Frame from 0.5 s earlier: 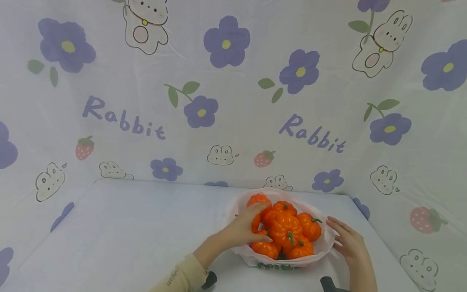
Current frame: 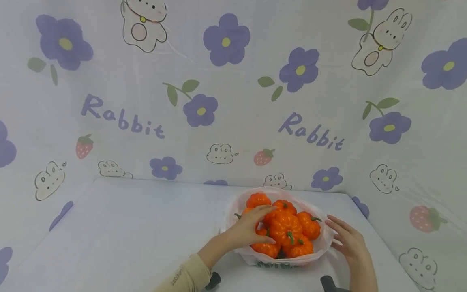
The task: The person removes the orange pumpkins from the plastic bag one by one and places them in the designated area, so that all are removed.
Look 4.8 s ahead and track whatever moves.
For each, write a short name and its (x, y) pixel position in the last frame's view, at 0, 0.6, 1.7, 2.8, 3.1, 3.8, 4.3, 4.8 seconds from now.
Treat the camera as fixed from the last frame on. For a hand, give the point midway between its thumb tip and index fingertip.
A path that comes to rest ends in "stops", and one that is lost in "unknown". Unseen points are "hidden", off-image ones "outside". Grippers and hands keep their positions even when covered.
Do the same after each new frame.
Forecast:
orange pumpkin: (285, 229) (285, 229) (286, 228) (264, 214) (250, 207) (220, 194) (199, 190) (180, 188)
left hand: (277, 217) (280, 215) (282, 217) (261, 205) (248, 200) (222, 190) (202, 186) (184, 185)

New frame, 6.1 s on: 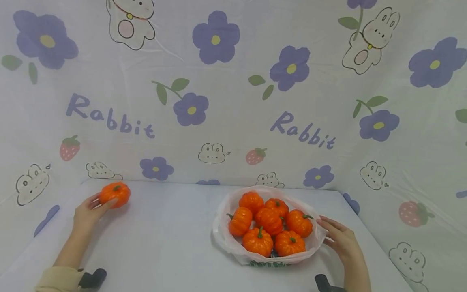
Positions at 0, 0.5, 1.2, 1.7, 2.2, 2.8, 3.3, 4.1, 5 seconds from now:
orange pumpkin: (115, 195) (105, 200) (104, 202) stops
left hand: (121, 191) (113, 195) (111, 196) (109, 196) (109, 192) (121, 186) (142, 182) (169, 184) (201, 190)

